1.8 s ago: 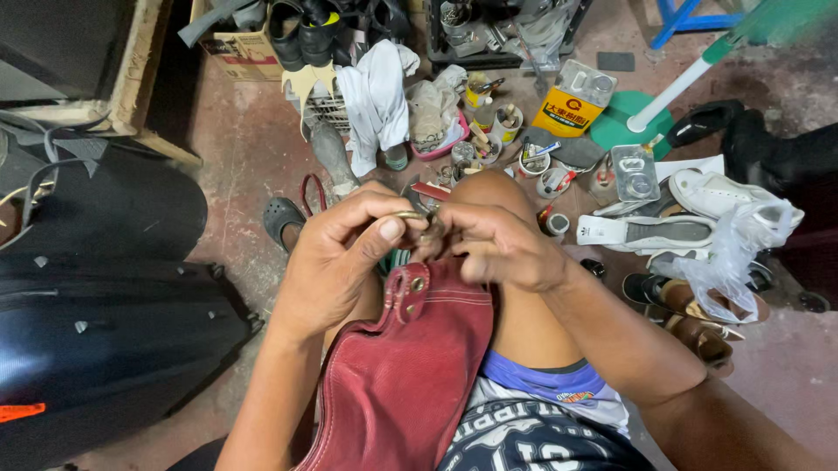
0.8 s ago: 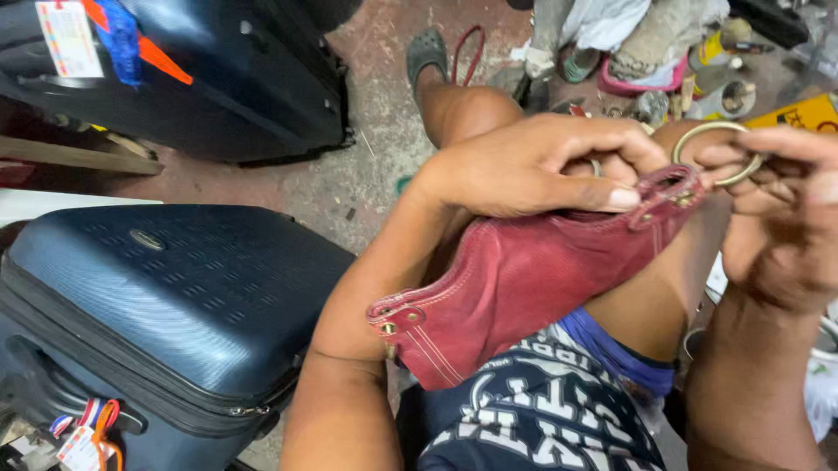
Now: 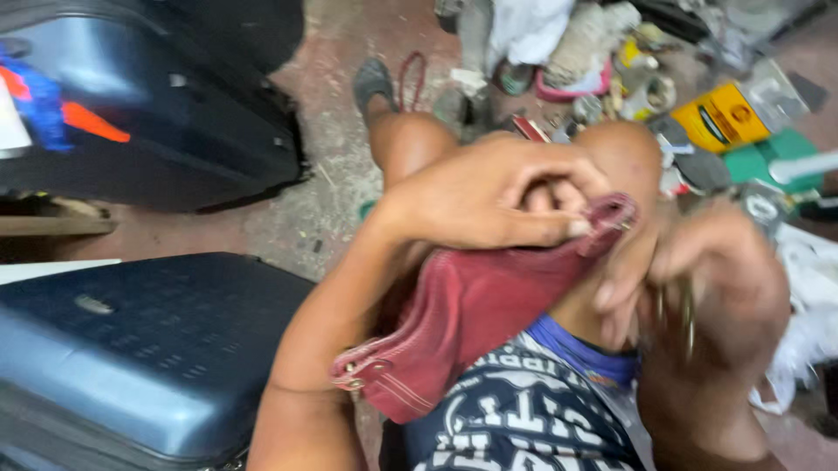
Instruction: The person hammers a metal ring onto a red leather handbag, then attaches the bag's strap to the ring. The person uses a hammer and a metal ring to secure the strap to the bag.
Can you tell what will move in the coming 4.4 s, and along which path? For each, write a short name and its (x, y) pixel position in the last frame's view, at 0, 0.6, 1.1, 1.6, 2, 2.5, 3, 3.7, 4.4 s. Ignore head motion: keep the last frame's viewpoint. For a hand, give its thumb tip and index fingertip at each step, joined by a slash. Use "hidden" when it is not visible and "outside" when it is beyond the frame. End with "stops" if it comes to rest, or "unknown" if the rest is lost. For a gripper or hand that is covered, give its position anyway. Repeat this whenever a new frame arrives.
red leather handbag: (484, 301) (517, 256) (521, 247) (507, 249) (533, 249) (472, 302) (495, 302) (489, 319) (507, 322)
brass metal ring: (681, 311) (459, 309) (450, 301) (410, 284) (412, 266) (583, 212) (577, 246) (586, 260) (594, 278)
left hand: (566, 229)/(605, 194) (378, 165)/(420, 141) (401, 358)/(387, 290) (406, 381)/(366, 284) (312, 353)/(380, 263) (470, 255)/(486, 216) (500, 272)/(518, 234) (537, 261)/(546, 239) (554, 272)/(581, 232)
right hand: (693, 254)/(651, 271) (467, 292)/(462, 285) (450, 282)/(455, 264) (408, 272)/(419, 246) (428, 260)/(430, 248) (625, 215)/(620, 204) (613, 248)/(607, 242) (607, 270)/(631, 261) (606, 296)/(648, 287)

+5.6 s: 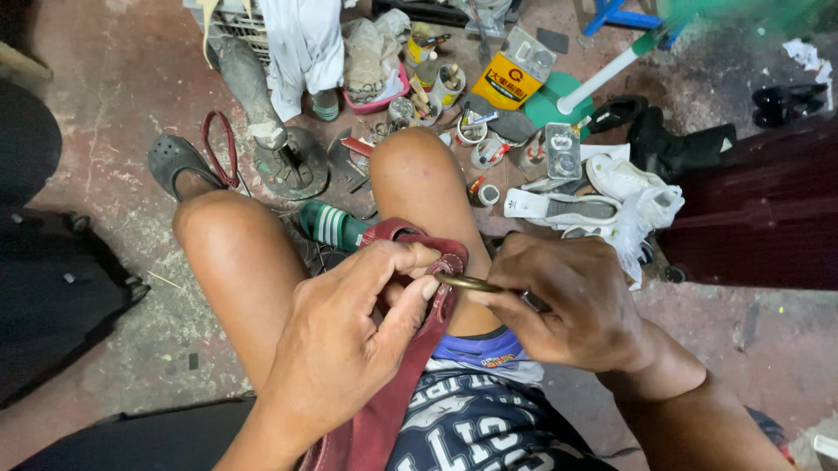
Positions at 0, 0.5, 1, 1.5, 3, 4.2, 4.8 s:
red leather handbag: (386, 399) (389, 404) (381, 411) (331, 312) (342, 311) (347, 313) (364, 296)
brass metal ring: (469, 283) (478, 278) (466, 269) (476, 293) (491, 271) (501, 268) (487, 282)
left hand: (424, 282)/(420, 258) (439, 292)/(445, 263) (435, 300)/(433, 250) (453, 300)/(435, 264) (465, 285)/(461, 260) (474, 299)/(465, 292) (476, 311)/(462, 295)
right hand: (476, 296)/(499, 279) (488, 299)/(500, 269) (446, 285)/(456, 256) (480, 300)/(493, 278) (492, 273)/(518, 257) (481, 275)/(508, 274) (479, 248)/(510, 266)

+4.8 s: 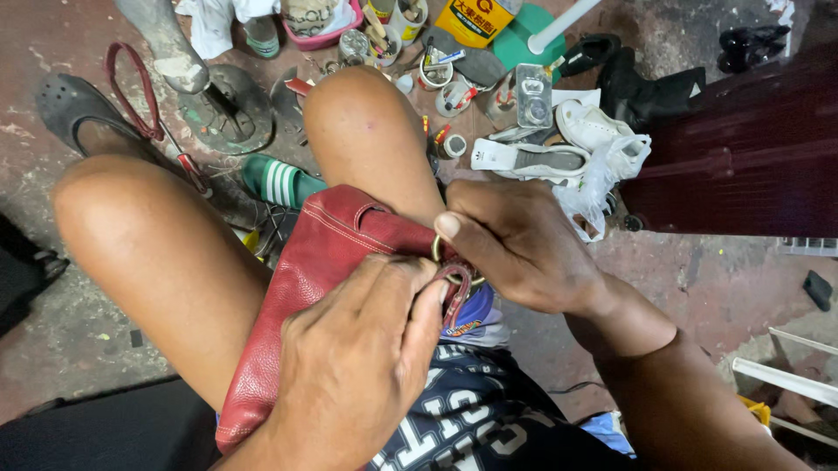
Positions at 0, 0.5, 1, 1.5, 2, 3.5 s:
red leather handbag: (308, 288) (308, 282) (304, 281) (353, 406) (354, 376) (447, 77)
brass metal ring: (454, 255) (451, 238) (453, 251) (448, 255) (433, 240) outside
left hand: (444, 291)/(428, 275) (456, 310)/(423, 266) (425, 290)/(425, 271) (407, 264)/(400, 250) (386, 253)/(381, 209) outside
right hand: (445, 218)/(479, 235) (466, 218)/(467, 237) (471, 255)/(465, 250) (464, 265)/(454, 242) (453, 261)/(447, 246) outside

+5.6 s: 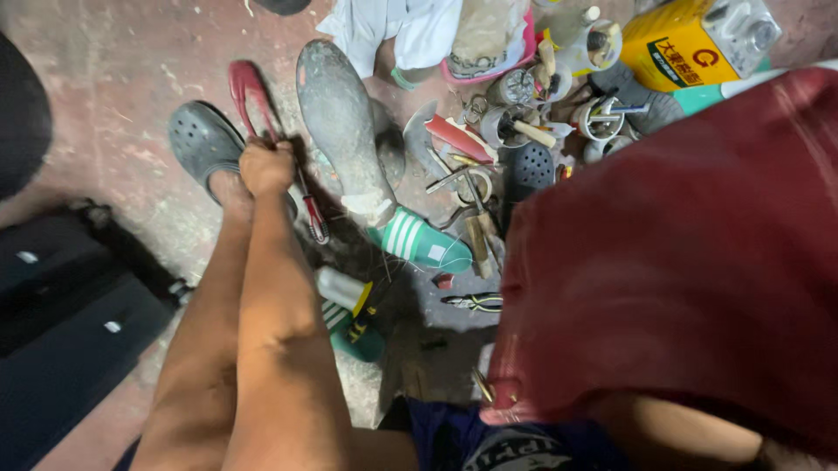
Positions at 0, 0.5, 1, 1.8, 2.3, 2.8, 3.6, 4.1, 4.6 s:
red leather handbag: (668, 268) (652, 321) (626, 412) (605, 404) (557, 396) (515, 379) (539, 380) (506, 373) (534, 377)
brass metal ring: hidden (781, 334) (692, 406) (655, 402) (605, 367) (552, 301) (538, 331) (531, 323) (536, 329)
red leather strap: (254, 102) (120, 92) (230, 219) (368, 216) (454, 239) (458, 210) (356, 239) (385, 201) (384, 227)
left hand: (285, 129)/(267, 134) (126, 86)/(133, 88) (341, 234)/(296, 206) (381, 211)/(323, 158) (479, 254)/(426, 169) (560, 276)/(516, 197) (249, 224)/(120, 131) (504, 382)/(185, 145) (532, 340)/(525, 228)
right hand: outside/(795, 373) (800, 372)/(719, 311) (723, 455)/(702, 368) (677, 439)/(663, 367) (628, 389)/(614, 339) (550, 285)/(551, 243) (546, 307)/(522, 301) (540, 297)/(512, 291) (549, 292)/(511, 276)

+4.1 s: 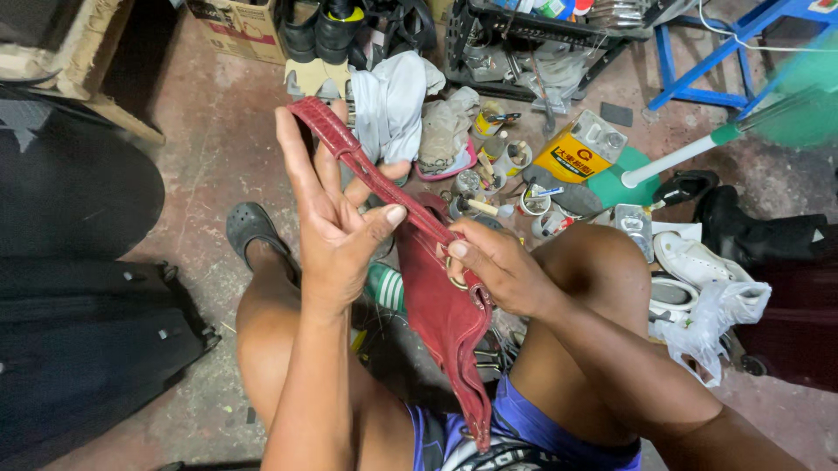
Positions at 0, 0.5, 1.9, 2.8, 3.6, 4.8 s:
red leather handbag: (445, 314) (461, 308) (444, 286) (474, 328) (479, 322) (475, 316)
brass metal ring: (457, 272) (457, 270) (459, 239) (459, 244) (464, 249) (478, 245)
red leather strap: (351, 154) (354, 181) (381, 215) (348, 280) (361, 278) (403, 228)
left hand: (399, 212)/(276, 113) (437, 243)/(411, 157) (423, 246)/(401, 173) (448, 248)/(458, 226) (465, 276)/(489, 253) (458, 253)/(442, 210)
right hand: (455, 244)/(445, 257) (455, 232)/(440, 240) (477, 210)/(457, 213) (467, 205)/(453, 227) (462, 208)/(452, 232) (484, 197)/(468, 225)

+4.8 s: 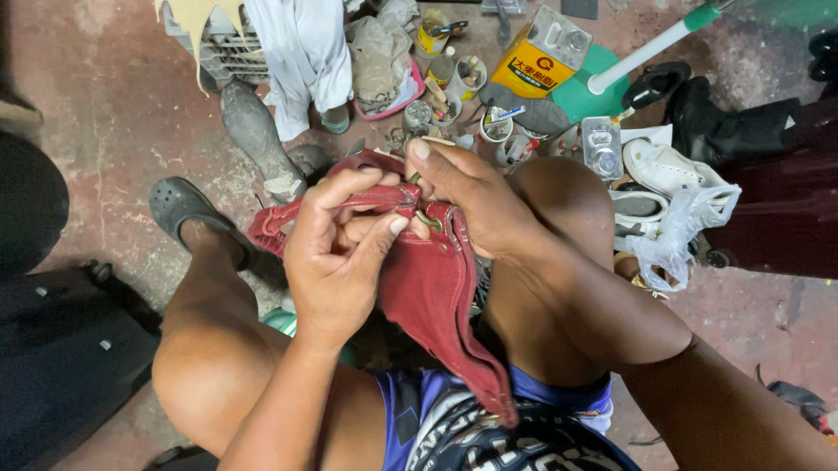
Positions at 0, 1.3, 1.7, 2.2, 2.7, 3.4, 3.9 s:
red leather handbag: (429, 288) (446, 273) (424, 260) (436, 272) (423, 280) (405, 211) (418, 254)
brass metal ring: (423, 207) (410, 234) (411, 227) (412, 253) (406, 241) (401, 224) (420, 181)
red leather strap: (327, 205) (326, 223) (329, 218) (242, 253) (339, 226) (329, 227) (319, 228)
left hand: (399, 222)/(371, 176) (383, 243)/(359, 209) (387, 238)/(356, 183) (393, 260)/(385, 239) (386, 245)/(362, 214) (371, 229)/(360, 221) (386, 228)/(380, 210)
right hand: (421, 149)/(409, 185) (393, 192)/(404, 209) (394, 182)/(406, 190) (398, 236)/(421, 223) (400, 190)/(412, 219) (395, 183)/(410, 197) (432, 141)/(421, 171)

